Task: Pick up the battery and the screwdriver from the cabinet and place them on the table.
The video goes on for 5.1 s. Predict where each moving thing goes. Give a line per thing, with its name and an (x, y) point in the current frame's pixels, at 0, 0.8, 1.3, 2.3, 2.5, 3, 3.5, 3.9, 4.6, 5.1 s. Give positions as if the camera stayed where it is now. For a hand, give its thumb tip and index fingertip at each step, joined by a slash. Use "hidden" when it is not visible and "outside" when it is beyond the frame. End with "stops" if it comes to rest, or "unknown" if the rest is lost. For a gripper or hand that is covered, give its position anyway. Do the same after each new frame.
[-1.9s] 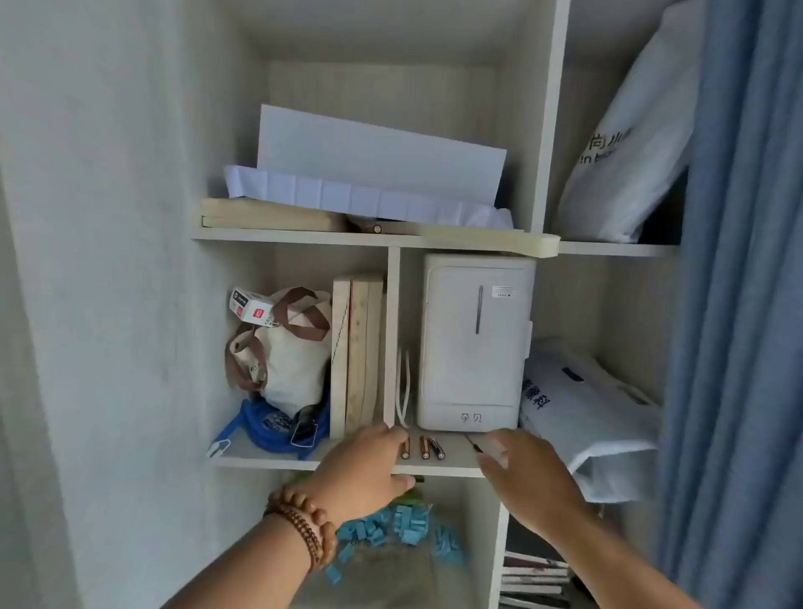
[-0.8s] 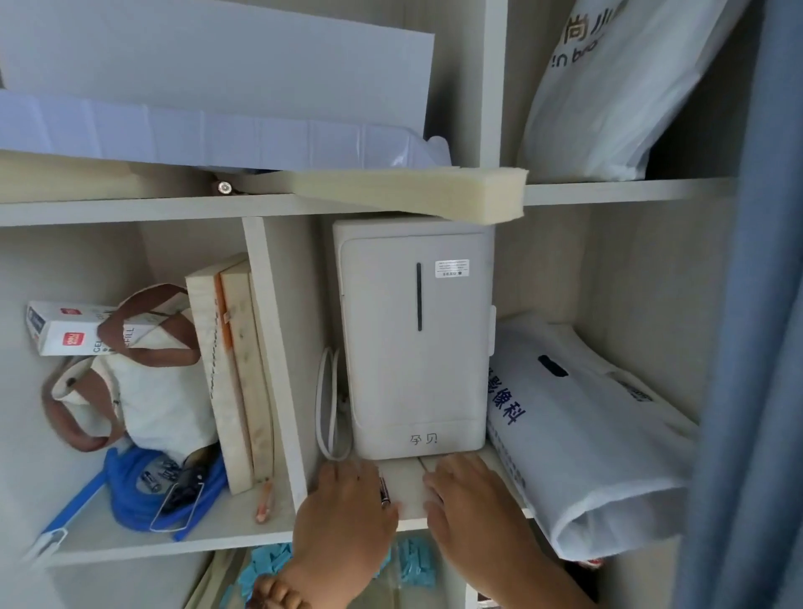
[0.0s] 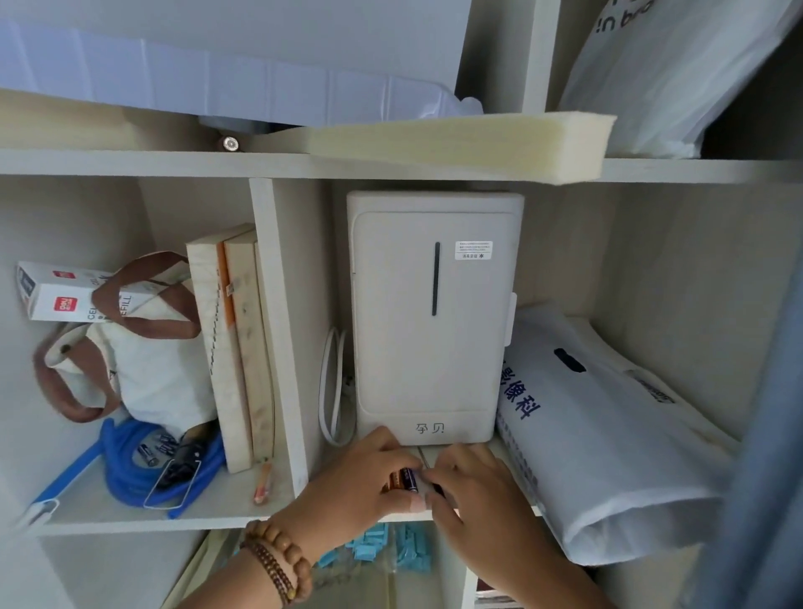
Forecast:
bunch of three orange and blue batteries: (401, 480) (409, 484) (404, 484) (402, 484) (395, 482) (222, 546) outside hidden hidden hidden
small black-handled screwdriver: (437, 487) (440, 476) (445, 480) (447, 478) (444, 477) (326, 509) outside hidden hidden hidden
left hand: (427, 495)/(429, 464) (431, 492)/(424, 468) (433, 497)/(429, 467) (434, 501)/(424, 467) (429, 501)/(419, 459) (250, 588)/(247, 518) unknown
right hand: (427, 484)/(417, 481) (432, 480)/(430, 497) (432, 478)/(430, 496) (455, 477)/(447, 470) (452, 476)/(443, 471) (319, 522)/(315, 542) outside unknown

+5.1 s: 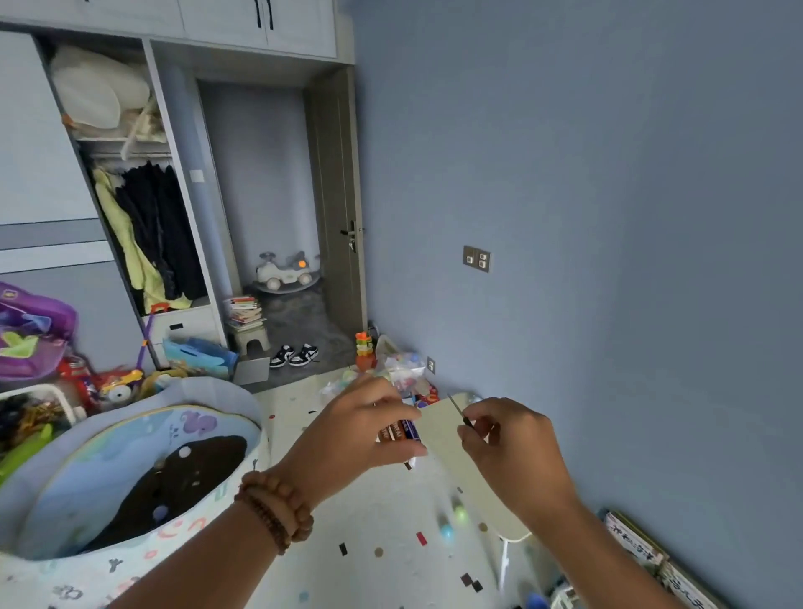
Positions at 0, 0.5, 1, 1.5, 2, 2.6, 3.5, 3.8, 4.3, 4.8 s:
bunch of three orange and blue batteries: (398, 432) (395, 336) (416, 306) (448, 302) (464, 326) (447, 410) (443, 438) (445, 437) hidden hidden
small black-handled screwdriver: (467, 422) (428, 324) (441, 297) (471, 303) (493, 333) (465, 419) (457, 441) (458, 440) hidden hidden
left hand: (425, 446)/(421, 415) (405, 324)/(405, 319) (419, 293)/(420, 289) (442, 286)/(450, 285) (464, 311)/(471, 311) (449, 401)/(455, 398) (441, 430)/(447, 428) (441, 429)/(449, 427) unknown
right hand: (467, 428)/(472, 436) (427, 327)/(426, 327) (441, 300)/(438, 299) (466, 302)/(465, 301) (486, 333)/(487, 328) (460, 418)/(461, 416) (456, 437)/(460, 438) (455, 435)/(458, 436) unknown

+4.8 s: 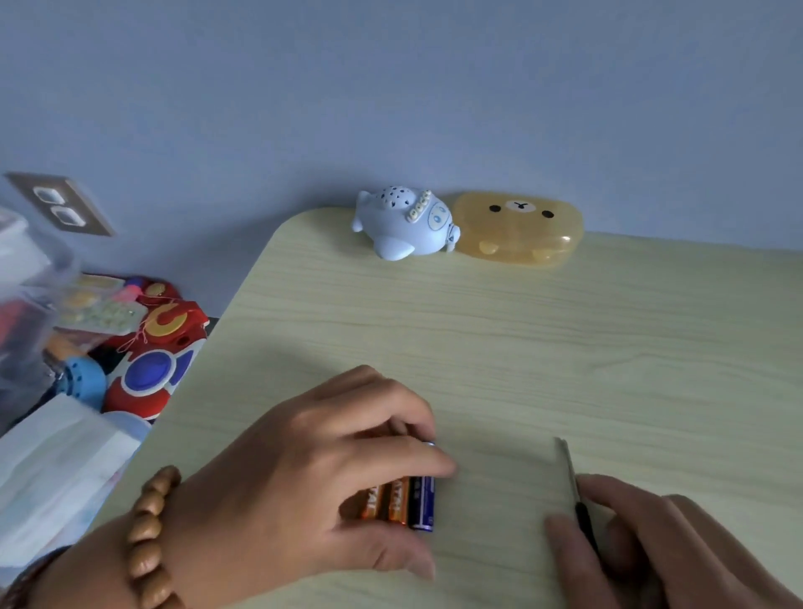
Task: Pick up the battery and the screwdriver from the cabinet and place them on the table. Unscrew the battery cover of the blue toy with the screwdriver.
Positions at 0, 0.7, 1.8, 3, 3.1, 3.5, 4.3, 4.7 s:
small black-handled screwdriver: hidden (593, 529) hidden outside outside outside outside outside
light blue airplane toy: (405, 222) (405, 222) hidden (548, 478) (545, 471) (556, 477) (559, 480) (560, 482)
light blue battery cover: hidden hidden hidden (637, 580) (631, 573) (646, 578) (644, 586) (650, 593)

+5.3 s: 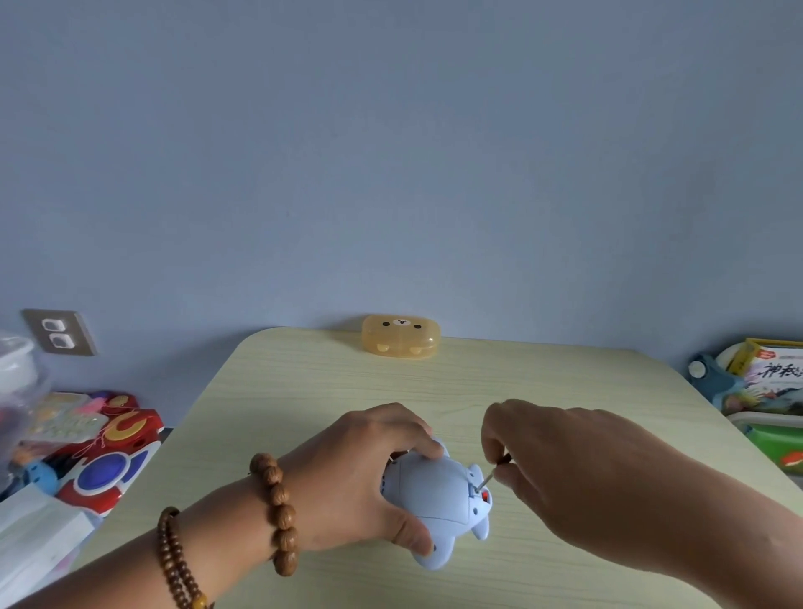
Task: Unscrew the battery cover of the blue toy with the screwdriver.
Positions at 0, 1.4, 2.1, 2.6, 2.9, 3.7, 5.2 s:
small black-handled screwdriver: (503, 461) (497, 463) (503, 467) (517, 471) (515, 479) (539, 501) hidden
right hand: (486, 459)/(491, 446) (480, 461)/(496, 452) (471, 476)/(480, 457) (471, 484)/(498, 472) (496, 482)/(506, 473) (513, 487)/(508, 458) (446, 549)/(450, 493)

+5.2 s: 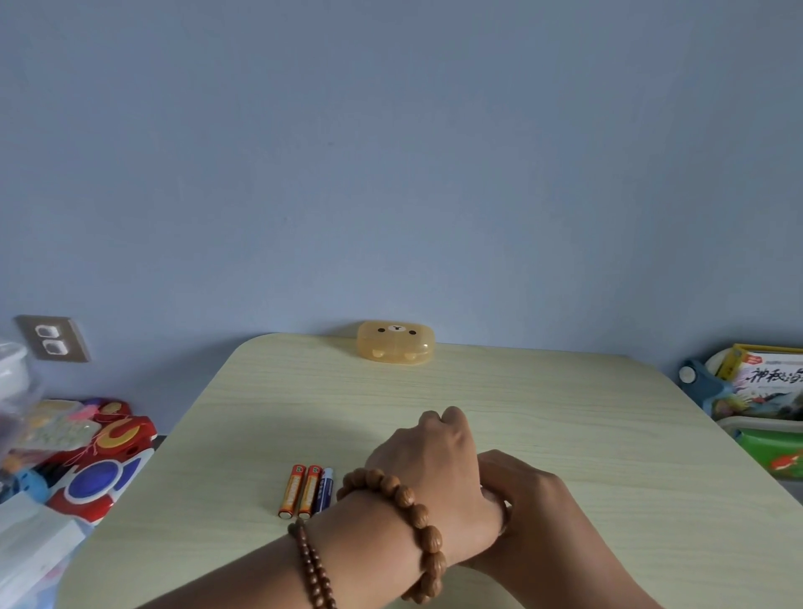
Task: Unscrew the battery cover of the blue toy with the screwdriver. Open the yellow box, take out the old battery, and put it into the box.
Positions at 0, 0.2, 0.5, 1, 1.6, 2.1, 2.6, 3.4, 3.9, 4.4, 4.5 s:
light blue airplane toy: hidden hidden (461, 506) (431, 498) (431, 499) (431, 497) (428, 492) (424, 484) stops
light blue battery cover: hidden hidden (445, 492) (308, 409) (245, 474) (249, 461) stops
yellow bear-face box: (395, 342) (395, 342) (395, 342) (395, 342) (395, 342) (395, 342) (405, 338) (415, 366) (405, 344) (414, 369) (417, 363)

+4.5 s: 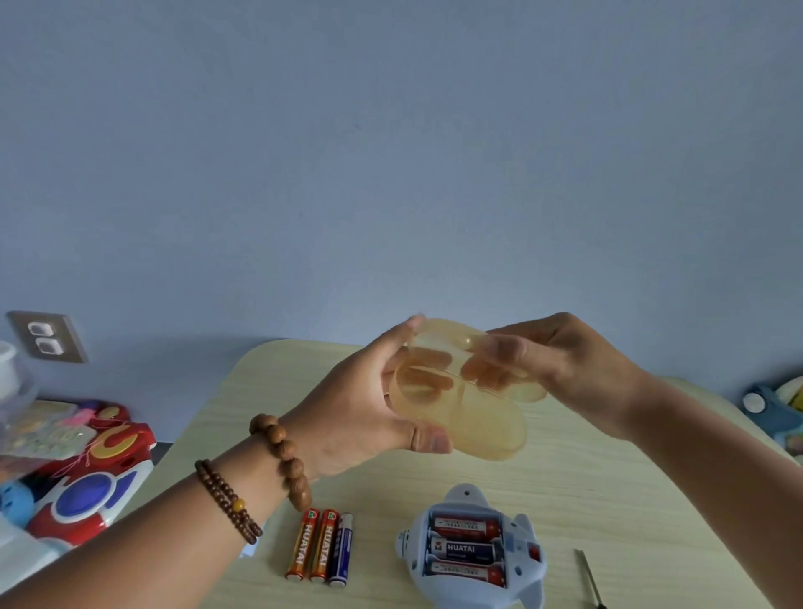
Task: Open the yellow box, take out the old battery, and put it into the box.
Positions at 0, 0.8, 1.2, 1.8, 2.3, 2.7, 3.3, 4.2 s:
light blue airplane toy: (469, 552) (469, 552) (469, 552) (469, 552) (490, 604) (486, 594) (490, 605) (466, 576)
yellow bear-face box: (462, 394) (454, 414) (461, 438) (456, 445) (467, 443) stops
red and white battery: (467, 527) (467, 527) (467, 527) (467, 527) (467, 527) hidden hidden (407, 424)
left hand: (450, 445)/(420, 314) (440, 454)/(434, 447) (433, 484)/(433, 476) (433, 482)/(445, 458) (532, 579)/(500, 511) (517, 555)/(486, 514) (515, 537)/(499, 513) (433, 394)/(433, 392)
right hand: (482, 341)/(469, 361) (463, 341)/(455, 360) (461, 371)/(458, 389) outside/(478, 483) outside/(498, 569) outside/(488, 543) outside/(479, 537) outside/(485, 557)

